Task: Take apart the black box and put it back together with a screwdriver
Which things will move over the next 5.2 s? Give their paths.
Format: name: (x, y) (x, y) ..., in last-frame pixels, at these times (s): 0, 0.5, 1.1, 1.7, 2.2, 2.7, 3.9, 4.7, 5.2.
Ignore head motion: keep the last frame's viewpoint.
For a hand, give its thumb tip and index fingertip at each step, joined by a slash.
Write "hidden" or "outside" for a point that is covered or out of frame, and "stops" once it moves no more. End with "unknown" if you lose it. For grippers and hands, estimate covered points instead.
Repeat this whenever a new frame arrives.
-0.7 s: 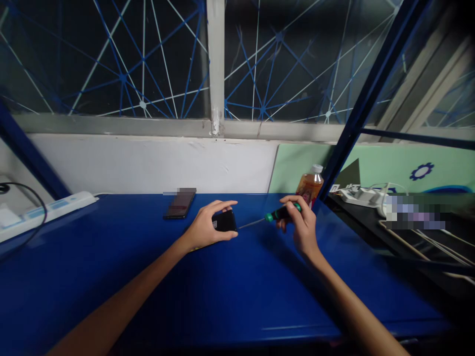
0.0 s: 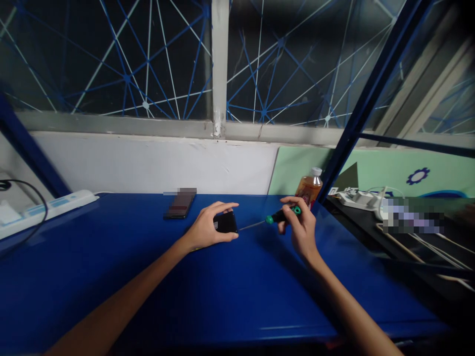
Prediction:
left hand: (237, 235)/(240, 206) (237, 235)/(240, 206) (237, 235)/(240, 207) (238, 236)/(240, 207) (238, 236)/(240, 207) (237, 237)/(239, 206) (236, 238)/(238, 218) stops

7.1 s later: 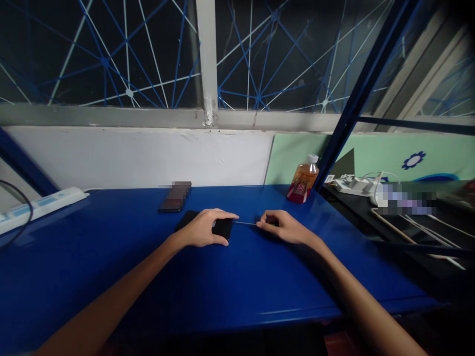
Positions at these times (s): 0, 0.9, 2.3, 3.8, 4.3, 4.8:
left hand: (230, 243)/(240, 217) (228, 221)/(238, 214) (237, 232)/(238, 217) (235, 232)/(238, 221) (236, 232)/(238, 225) (240, 241)/(240, 233)

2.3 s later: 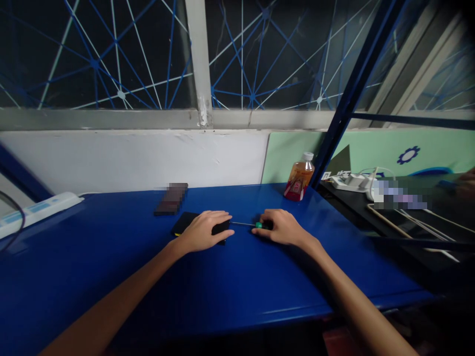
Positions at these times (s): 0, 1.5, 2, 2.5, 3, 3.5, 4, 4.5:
left hand: (233, 233)/(234, 217) (232, 232)/(235, 222) (233, 233)/(234, 225) (237, 242)/(237, 234) stops

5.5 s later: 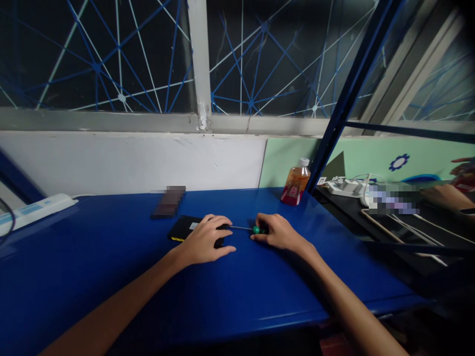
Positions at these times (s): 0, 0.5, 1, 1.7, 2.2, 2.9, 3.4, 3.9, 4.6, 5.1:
left hand: (235, 249)/(236, 236) (235, 249)/(237, 235) (236, 246)/(239, 231) (236, 250)/(242, 229) (224, 250)/(231, 217) (225, 247)/(229, 217) stops
right hand: (251, 238)/(258, 230) (254, 227)/(263, 231) (257, 226)/(267, 232) (260, 223)/(269, 229) (257, 224)/(268, 236) (252, 236)/(261, 243) (252, 236)/(261, 245) (253, 236)/(262, 244) (251, 238)/(260, 244) (248, 240)/(257, 238)

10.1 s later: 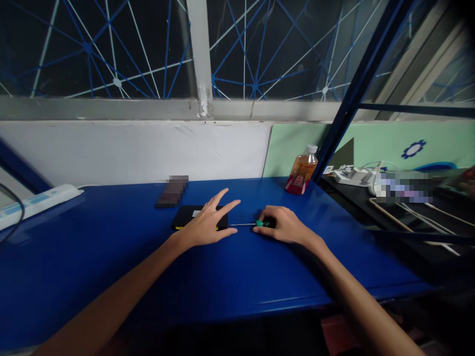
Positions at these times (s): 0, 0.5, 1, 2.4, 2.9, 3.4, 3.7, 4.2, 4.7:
black box with yellow edge: (200, 219) (200, 219) (200, 219) (203, 217) (202, 236) (201, 240) (206, 237) (213, 229) (210, 222)
green and black screwdriver: (262, 223) (262, 224) (263, 225) (272, 214) (271, 216) (270, 215) (274, 210) (274, 208) (267, 217)
left hand: (236, 231)/(242, 203) (233, 231)/(237, 224) (229, 228)/(233, 229) (204, 231)/(212, 213) (213, 245)/(207, 224) (220, 246)/(225, 217) (230, 235)/(228, 211) (217, 217)/(205, 208) (234, 215)/(233, 206)
right hand: (255, 229)/(262, 225) (254, 225)/(262, 228) (255, 233)/(264, 223) (263, 216)/(273, 217) (262, 218)/(271, 220) (263, 216)/(271, 219) (266, 210)/(274, 215) (266, 208)/(275, 216) (260, 214)/(272, 223)

